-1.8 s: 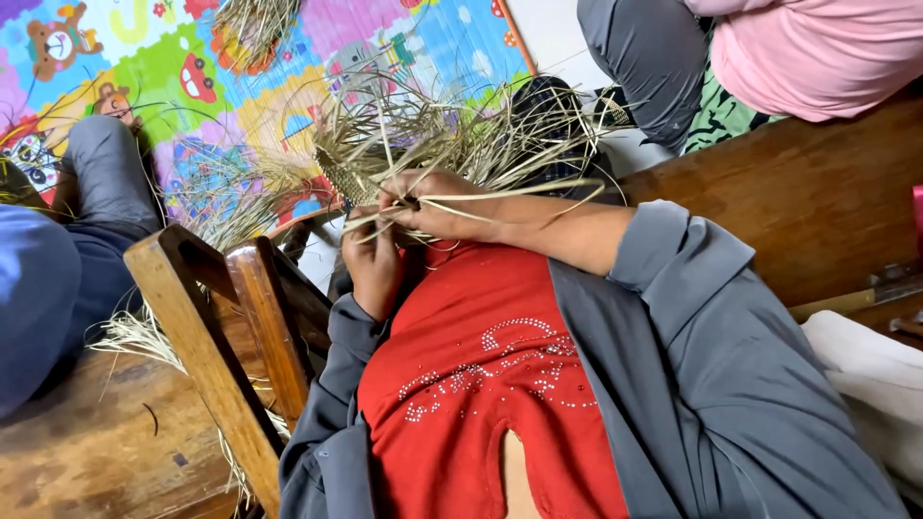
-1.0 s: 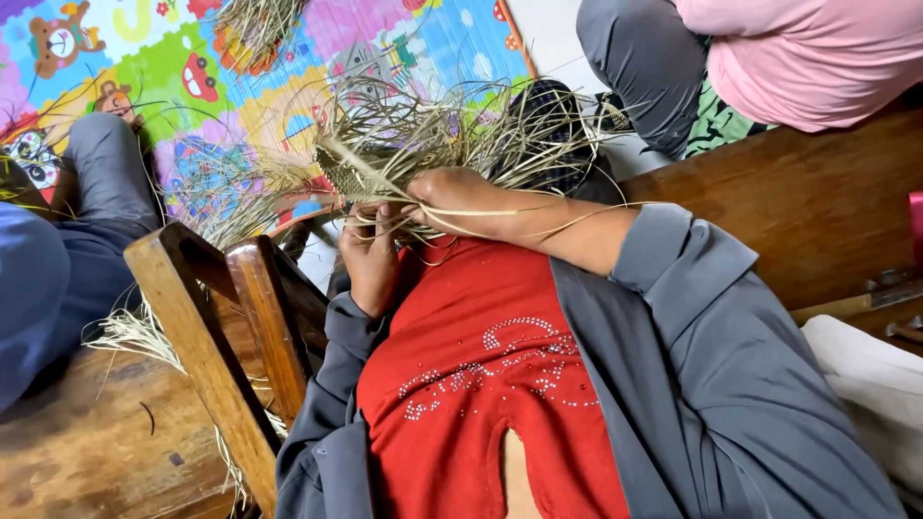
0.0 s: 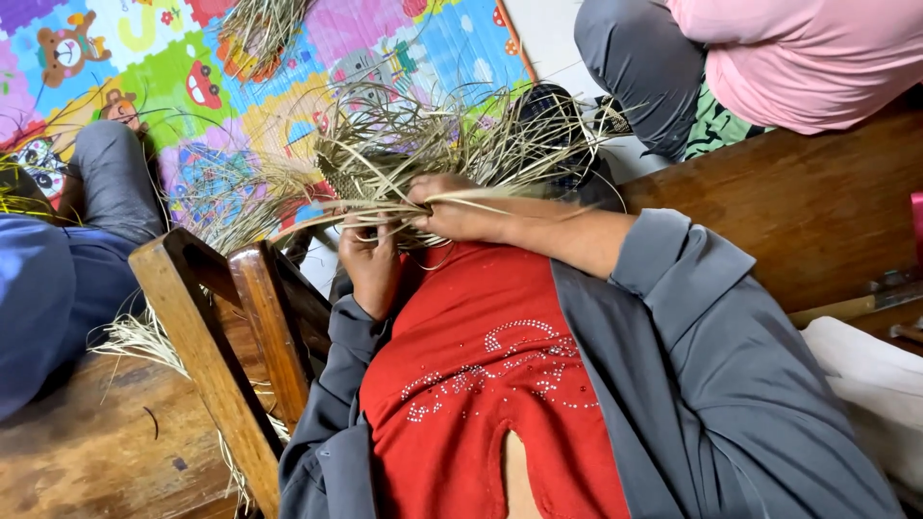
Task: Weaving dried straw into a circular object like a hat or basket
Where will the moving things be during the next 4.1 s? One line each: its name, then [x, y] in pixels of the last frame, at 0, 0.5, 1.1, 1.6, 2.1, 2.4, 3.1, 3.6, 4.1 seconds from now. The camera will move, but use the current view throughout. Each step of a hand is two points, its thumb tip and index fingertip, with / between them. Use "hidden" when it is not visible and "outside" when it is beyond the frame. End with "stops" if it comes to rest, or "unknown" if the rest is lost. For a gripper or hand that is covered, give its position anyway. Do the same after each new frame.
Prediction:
left hand: [382, 216]/[380, 219] [395, 210]/[396, 212] [386, 221]/[391, 217] [376, 216]/[375, 210] [385, 213]/[388, 213] [389, 219]/[389, 218] [388, 214]/[389, 212] [401, 208]/[393, 205] [387, 218]/[381, 214]
right hand: [413, 224]/[415, 213] [384, 220]/[387, 230] [392, 220]/[400, 217] [400, 216]/[397, 222] [403, 218]/[424, 217] [407, 219]/[428, 221] [411, 218]/[412, 214] [374, 234]/[366, 224] [396, 212]/[406, 216]

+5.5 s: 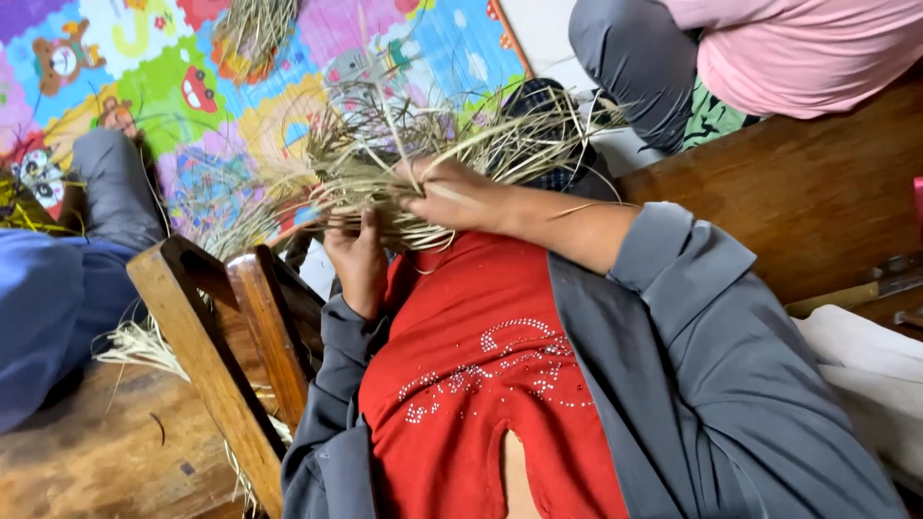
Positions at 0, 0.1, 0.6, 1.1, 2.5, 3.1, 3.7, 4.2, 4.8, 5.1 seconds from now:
partly woven straw basket: [375, 176] [376, 176] [370, 178] [374, 178] [378, 181] [378, 175] [382, 181] [372, 180] [380, 177] [383, 195]
left hand: [369, 212]/[366, 204] [371, 216]/[370, 209] [375, 203]/[374, 205] [371, 203]/[371, 202] [380, 215]/[378, 205] [382, 216]/[386, 210] [385, 209]/[378, 209] [359, 210]/[354, 195] [369, 203]/[370, 197] [193, 202]/[197, 211]
right hand: [399, 207]/[402, 202] [397, 212]/[400, 205] [381, 183]/[389, 169] [400, 191]/[383, 187] [409, 205]/[396, 194] [405, 208]/[413, 204] [418, 155]/[410, 143] unknown

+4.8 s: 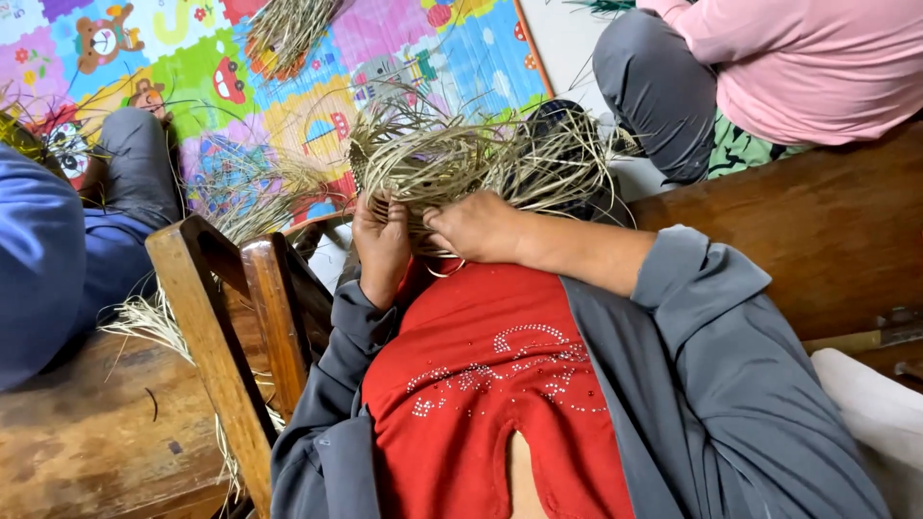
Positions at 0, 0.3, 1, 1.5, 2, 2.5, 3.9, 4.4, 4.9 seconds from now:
left hand: [395, 200]/[398, 194] [233, 178]/[235, 187] [394, 206]/[397, 206] [416, 211]/[416, 214] [406, 211]/[408, 212] [410, 212]/[413, 215] [402, 209]/[409, 207] stops
right hand: [437, 242]/[441, 222] [442, 242]/[442, 233] [424, 242]/[423, 228] [431, 210]/[430, 201] [421, 192]/[421, 168] [424, 194]/[427, 194] [425, 180]/[424, 183] [419, 174]/[411, 173] [430, 227]/[442, 223]

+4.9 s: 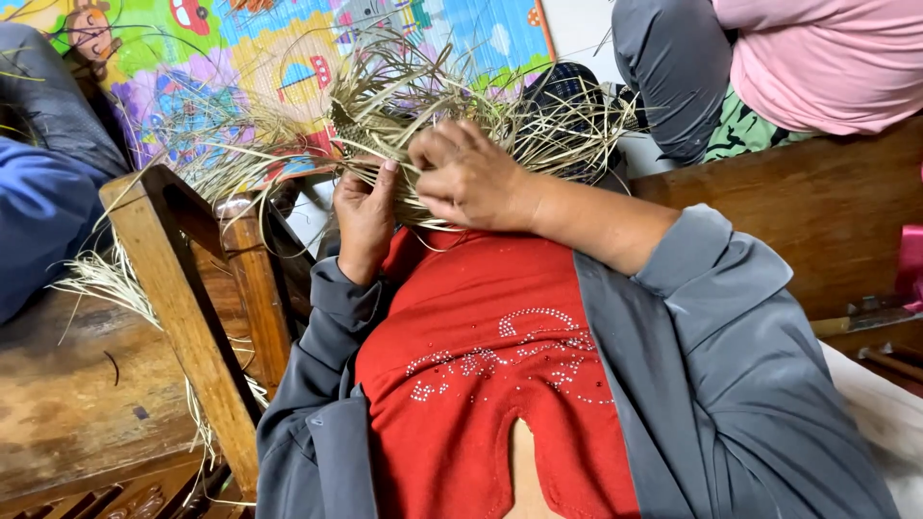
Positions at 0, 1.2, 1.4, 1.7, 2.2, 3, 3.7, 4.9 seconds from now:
left hand: [390, 164]/[389, 171] [388, 162]/[387, 167] [384, 159]/[383, 163] [381, 156]/[380, 164] [400, 179]/[393, 178] [393, 194]/[394, 194] [405, 203]/[407, 204] [399, 198]/[405, 200]
right hand: [420, 190]/[433, 186] [420, 182]/[429, 172] [435, 195]/[450, 186] [554, 362]/[563, 357] [451, 207]/[442, 202] [450, 201]/[442, 198] [391, 196]/[396, 185] [403, 217]/[419, 210]

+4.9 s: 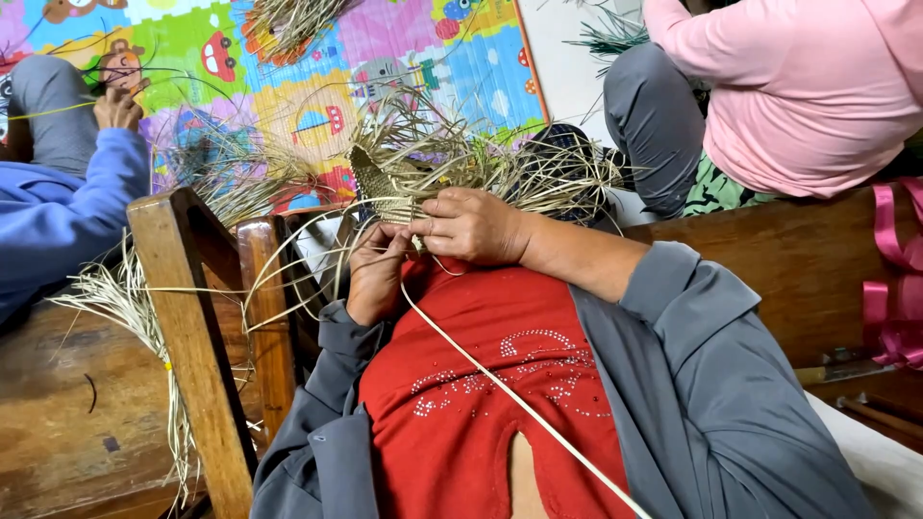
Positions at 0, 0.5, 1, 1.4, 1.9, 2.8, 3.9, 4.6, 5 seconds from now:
left hand: [406, 230]/[411, 233] [428, 238]/[415, 216] [406, 215]/[409, 222] [413, 212]/[413, 220] [429, 221]/[426, 219] [429, 223]/[422, 223] [410, 213]/[415, 217] [424, 224]/[423, 224] [424, 223]/[426, 227]
right hand: [415, 242]/[428, 238] [428, 233]/[429, 223] [420, 235]/[428, 229] [426, 234]/[425, 224] [413, 219]/[409, 207] [423, 217]/[418, 215] [430, 196]/[430, 193] [427, 224]/[425, 224] [423, 221]/[421, 213]

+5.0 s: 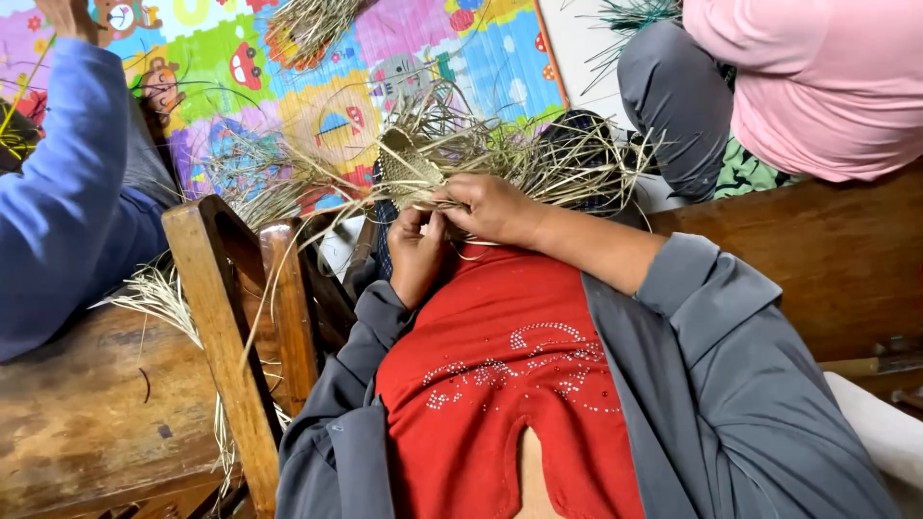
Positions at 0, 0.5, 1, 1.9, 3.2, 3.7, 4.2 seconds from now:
right hand: [443, 211]/[441, 203] [455, 217]/[457, 209] [462, 214]/[464, 203] [453, 211]/[436, 194] [462, 217]/[466, 214] [460, 202]/[450, 182] [444, 231]/[444, 219]

